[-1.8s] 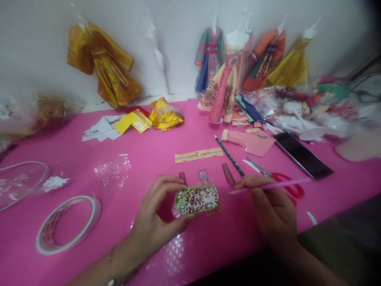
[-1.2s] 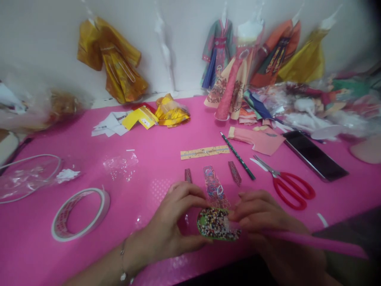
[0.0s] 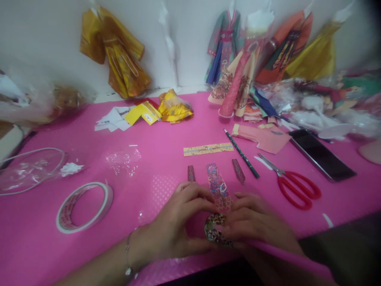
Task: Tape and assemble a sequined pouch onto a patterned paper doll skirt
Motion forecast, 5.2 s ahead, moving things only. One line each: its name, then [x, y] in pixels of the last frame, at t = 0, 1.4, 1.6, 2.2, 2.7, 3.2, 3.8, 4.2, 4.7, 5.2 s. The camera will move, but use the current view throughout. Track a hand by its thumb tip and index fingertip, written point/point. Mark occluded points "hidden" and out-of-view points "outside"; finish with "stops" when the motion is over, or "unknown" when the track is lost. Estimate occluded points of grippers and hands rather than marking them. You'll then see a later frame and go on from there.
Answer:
green oval tray of sequins: [220, 230] [220, 230] [221, 231] [216, 206] [198, 177] [199, 178] stops
pink sequin picker pen: [279, 254] [278, 253] [279, 253] [300, 218] [261, 185] [251, 186] [250, 186] [250, 186] [249, 186] [253, 185]
left hand: [220, 246]/[224, 213] [218, 245]/[224, 215] [220, 246]/[224, 215] [211, 217]/[210, 194] [193, 185]/[189, 171] [194, 186]/[191, 172] stops
right hand: [228, 241]/[218, 239] [229, 239]/[218, 241] [231, 239]/[217, 238] [261, 219]/[253, 217] [249, 186]/[242, 191] [237, 190]/[232, 192] [236, 190]/[232, 191] [236, 191]/[231, 193] [235, 191]/[231, 192] [239, 189]/[234, 192]

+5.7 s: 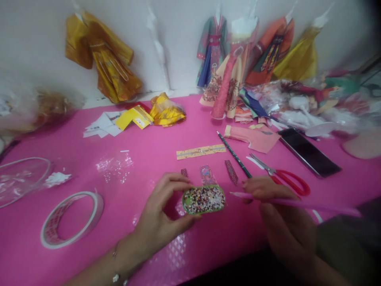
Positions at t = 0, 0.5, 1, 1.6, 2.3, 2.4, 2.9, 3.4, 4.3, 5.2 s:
green oval tray of sequins: [204, 199] [213, 221] [212, 230] [212, 234] [217, 241] [217, 241] [217, 235] [215, 236] [215, 237] [193, 186]
pink sequin picker pen: [295, 203] [288, 250] [237, 247] [236, 246] [256, 244] [257, 244] [284, 249] [272, 249] [267, 247] [256, 185]
left hand: [199, 213]/[194, 191] [210, 239]/[207, 207] [212, 245]/[212, 214] [212, 249]/[213, 218] [216, 259]/[218, 223] [216, 259]/[218, 223] [212, 251]/[215, 217] [212, 250]/[216, 218] [212, 252]/[216, 219] [187, 192]/[183, 179]
right hand: [260, 204]/[253, 198] [238, 236]/[231, 239] [225, 251]/[219, 261] [220, 253]/[210, 254] [227, 246]/[233, 264] [229, 247]/[233, 260] [231, 234]/[225, 240] [224, 237]/[218, 241] [223, 238]/[218, 243] [237, 191]/[231, 191]

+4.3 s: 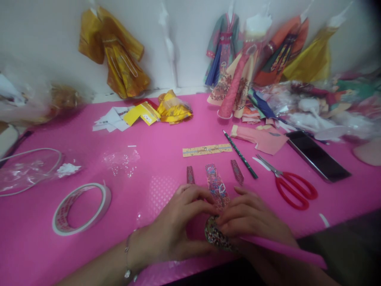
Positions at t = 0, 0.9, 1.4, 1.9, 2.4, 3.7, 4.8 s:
green oval tray of sequins: [220, 234] [199, 183] [200, 183] [201, 184] [201, 184] stops
pink sequin picker pen: [275, 246] [264, 185] [248, 184] [247, 185] [247, 185] [250, 184] [269, 201]
left hand: [217, 248]/[222, 216] [193, 189]/[190, 175] [194, 190]/[191, 177] [195, 191]/[193, 176] [195, 192]/[193, 178] stops
right hand: [229, 235]/[224, 239] [243, 190]/[237, 189] [233, 191]/[228, 190] [231, 191]/[227, 191] [231, 192]/[226, 191] [233, 189]/[229, 188] [247, 187]/[242, 187]

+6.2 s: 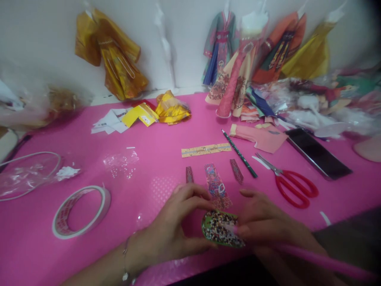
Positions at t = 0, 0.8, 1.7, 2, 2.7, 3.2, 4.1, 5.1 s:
green oval tray of sequins: [222, 229] [219, 232] [221, 226] [211, 200] [196, 180] stops
pink sequin picker pen: [295, 251] [275, 250] [287, 235] [300, 208] [252, 184] [248, 186] stops
left hand: [218, 248]/[220, 213] [217, 249]/[221, 216] [216, 241]/[218, 209] [205, 210]/[204, 190] [191, 189]/[188, 175] stops
right hand: [253, 244]/[234, 237] [228, 235]/[217, 236] [238, 230]/[229, 232] [258, 212]/[250, 206] [237, 190]/[231, 192] [233, 191]/[228, 192] stops

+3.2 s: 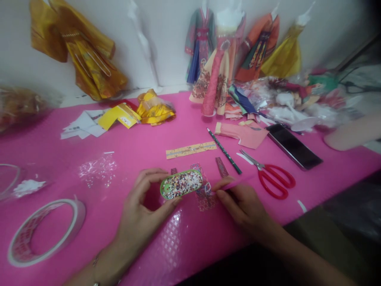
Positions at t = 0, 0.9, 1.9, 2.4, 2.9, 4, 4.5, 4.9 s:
green oval tray of sequins: [181, 184] [182, 184] [182, 185] [182, 184] [183, 187] [202, 221] [200, 224] [204, 226]
pink sequin picker pen: [232, 184] [231, 185] [232, 185] [242, 183] [250, 191] [237, 237] [227, 240] [243, 239]
left hand: [177, 193]/[172, 179] [178, 194]/[173, 180] [178, 194]/[173, 180] [177, 193]/[172, 179] [178, 196]/[173, 181] [199, 236]/[197, 207] [200, 238]/[200, 210] [202, 243]/[202, 209]
right hand: [218, 191]/[213, 192] [217, 192]/[212, 193] [216, 193]/[212, 194] [223, 187]/[217, 187] [228, 186]/[220, 181] [218, 241]/[207, 246] [211, 246]/[199, 248] [221, 242]/[215, 252]

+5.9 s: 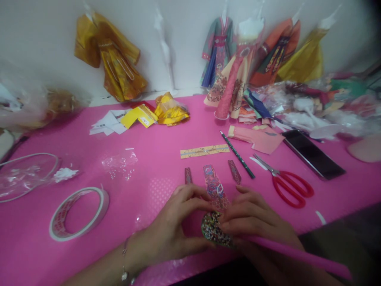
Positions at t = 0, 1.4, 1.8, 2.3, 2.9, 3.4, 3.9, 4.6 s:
green oval tray of sequins: [219, 230] [220, 231] [213, 206] [196, 182] [199, 185] stops
pink sequin picker pen: [286, 254] [279, 240] [296, 210] [258, 186] [244, 187] stops
left hand: [216, 247]/[219, 212] [216, 246]/[220, 212] [207, 216]/[206, 195] [190, 190]/[188, 176] [193, 192]/[190, 178] stops
right hand: [231, 232]/[222, 234] [232, 228]/[224, 232] [251, 212]/[244, 208] [236, 190]/[229, 187] [229, 193]/[224, 190] stops

